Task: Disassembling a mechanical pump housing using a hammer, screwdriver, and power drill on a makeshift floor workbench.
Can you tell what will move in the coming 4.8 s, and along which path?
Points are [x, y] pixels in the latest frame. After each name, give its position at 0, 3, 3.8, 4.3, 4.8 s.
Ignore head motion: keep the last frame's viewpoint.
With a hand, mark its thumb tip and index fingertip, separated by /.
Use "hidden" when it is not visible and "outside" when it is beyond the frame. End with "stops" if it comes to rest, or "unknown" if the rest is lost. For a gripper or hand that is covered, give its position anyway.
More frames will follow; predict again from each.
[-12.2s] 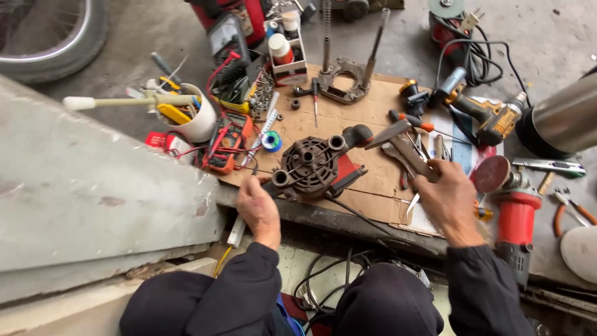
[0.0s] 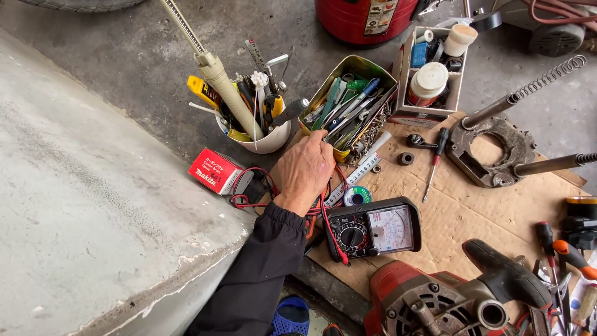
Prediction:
left hand: [323, 141]/[327, 135] [361, 94]/[359, 89] unknown

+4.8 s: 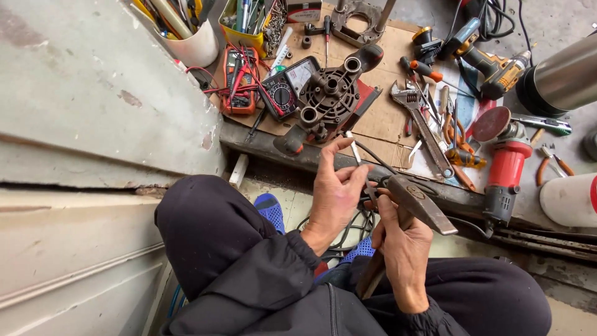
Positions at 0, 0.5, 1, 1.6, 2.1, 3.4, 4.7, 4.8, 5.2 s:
wooden-handled hammer: [403, 224] [442, 177] [440, 167] [438, 164] [440, 160] [442, 161] [441, 171] [460, 173] [596, 195]
thin steel chisel: [362, 170] [384, 139] [382, 134] [381, 132] [382, 131] [382, 119] [390, 139] [395, 141] [531, 100]
left hand: [365, 174]/[351, 142] [372, 129]/[377, 123] [366, 126]/[370, 119] [365, 122]/[368, 115] [365, 122]/[367, 114] [356, 114]/[358, 106] [362, 127]/[375, 126] [326, 127]/[334, 119] [304, 159]/[285, 137]
right hand: [383, 202]/[379, 191] [418, 162]/[417, 155] [418, 154]/[419, 147] [417, 151]/[418, 146] [419, 148]/[420, 143] [436, 151]/[437, 145] [429, 156]/[431, 160] [443, 157]/[447, 157] outside

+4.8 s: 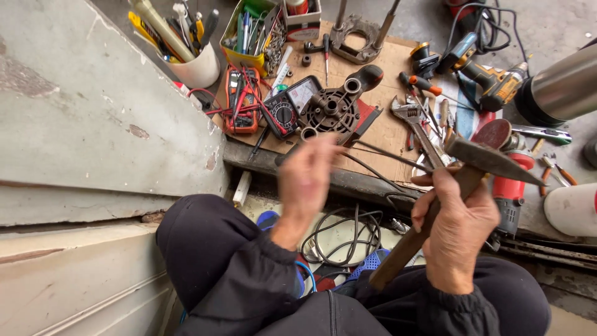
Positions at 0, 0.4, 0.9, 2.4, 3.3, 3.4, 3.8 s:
wooden-handled hammer: [459, 189] [586, 211] outside outside [481, 140] [485, 143] [486, 148]
round metal motor housing with two handles: [334, 112] [330, 119] [339, 120] [352, 128] [347, 122] stops
thin steel chisel: [396, 158] [522, 122] [498, 129] [415, 80] [401, 64] stops
left hand: [330, 145]/[338, 137] [309, 173]/[290, 153] [370, 176]/[328, 146] [390, 108]/[395, 98] [393, 91]/[387, 86] stops
right hand: [442, 173]/[446, 173] outside [589, 170]/outside outside [464, 151]/[460, 145] [470, 153]/[463, 151] [469, 157]/[466, 149]

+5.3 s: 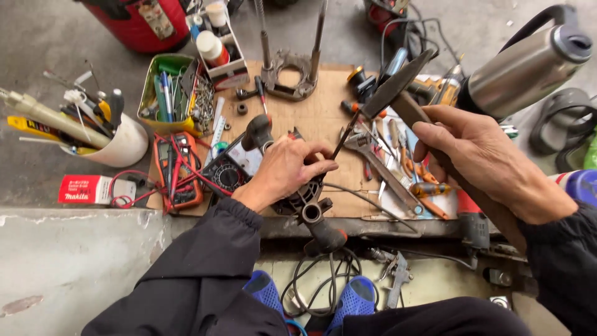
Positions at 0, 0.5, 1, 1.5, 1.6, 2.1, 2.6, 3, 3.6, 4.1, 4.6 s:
wooden-handled hammer: [415, 117] [420, 89] [446, 77] [446, 99] [404, 112] [387, 135] [465, 153] [449, 158] [428, 160] [413, 115] [455, 77]
thin steel chisel: [346, 133] [345, 134] [345, 142] [345, 140] [344, 140] [344, 149] [341, 139] [341, 140] [341, 142] [347, 143] [346, 147]
right hand: [422, 130]/[408, 140] [425, 93]/[411, 100] [449, 85]/[436, 71] [439, 81]/[425, 83] [408, 119]/[404, 129] [390, 145]/[389, 152] [466, 164]/[458, 149] [446, 169]/[438, 162] [428, 170]/[420, 150] [420, 126]/[409, 126] [454, 81]/[446, 93]

